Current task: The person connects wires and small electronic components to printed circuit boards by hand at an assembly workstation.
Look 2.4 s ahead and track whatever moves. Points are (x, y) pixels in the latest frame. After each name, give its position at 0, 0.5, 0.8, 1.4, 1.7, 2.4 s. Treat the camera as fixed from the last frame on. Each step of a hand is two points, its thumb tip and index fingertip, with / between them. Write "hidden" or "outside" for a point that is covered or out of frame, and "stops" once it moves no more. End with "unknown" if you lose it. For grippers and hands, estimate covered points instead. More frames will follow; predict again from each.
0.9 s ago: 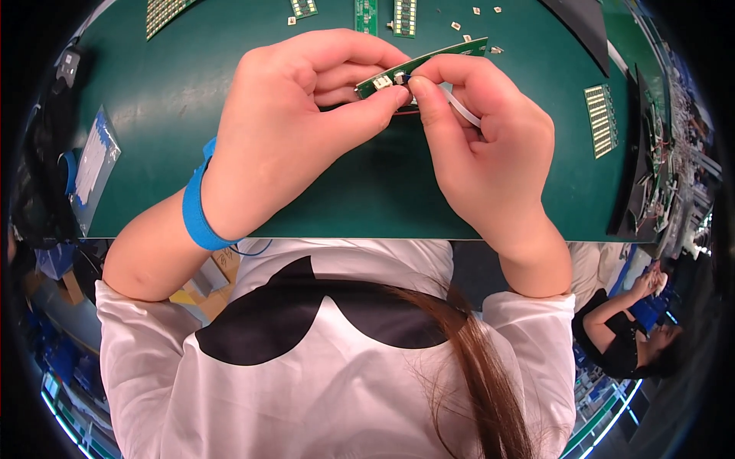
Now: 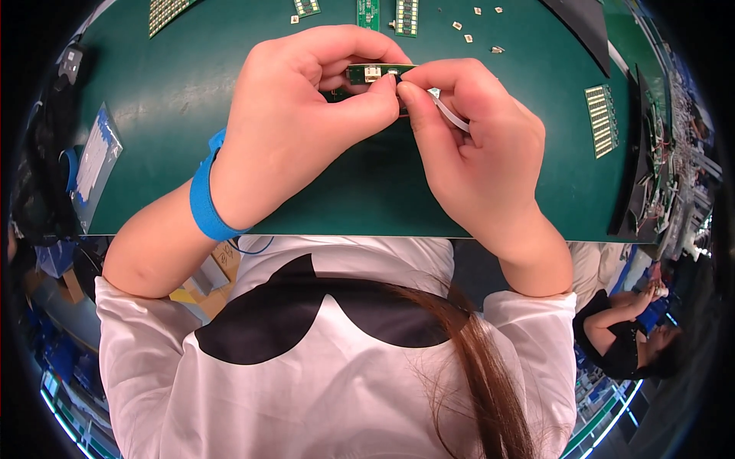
green circuit board with white connectors: (404, 75) (406, 73) (396, 73) (402, 59) (403, 66) (413, 75)
white ribbon cable with blue tip: (448, 112) (451, 110) (447, 108) (429, 66) (432, 74) (438, 88)
left hand: (381, 82)/(400, 60) (382, 83)/(394, 60) (374, 86)/(387, 68) (389, 79)/(408, 33) (389, 95)/(422, 31) (381, 114)/(397, 33)
right hand: (411, 91)/(418, 88) (414, 90)/(418, 85) (410, 89)/(413, 79) (449, 72)/(458, 35) (458, 76)/(464, 34) (466, 85)/(441, 65)

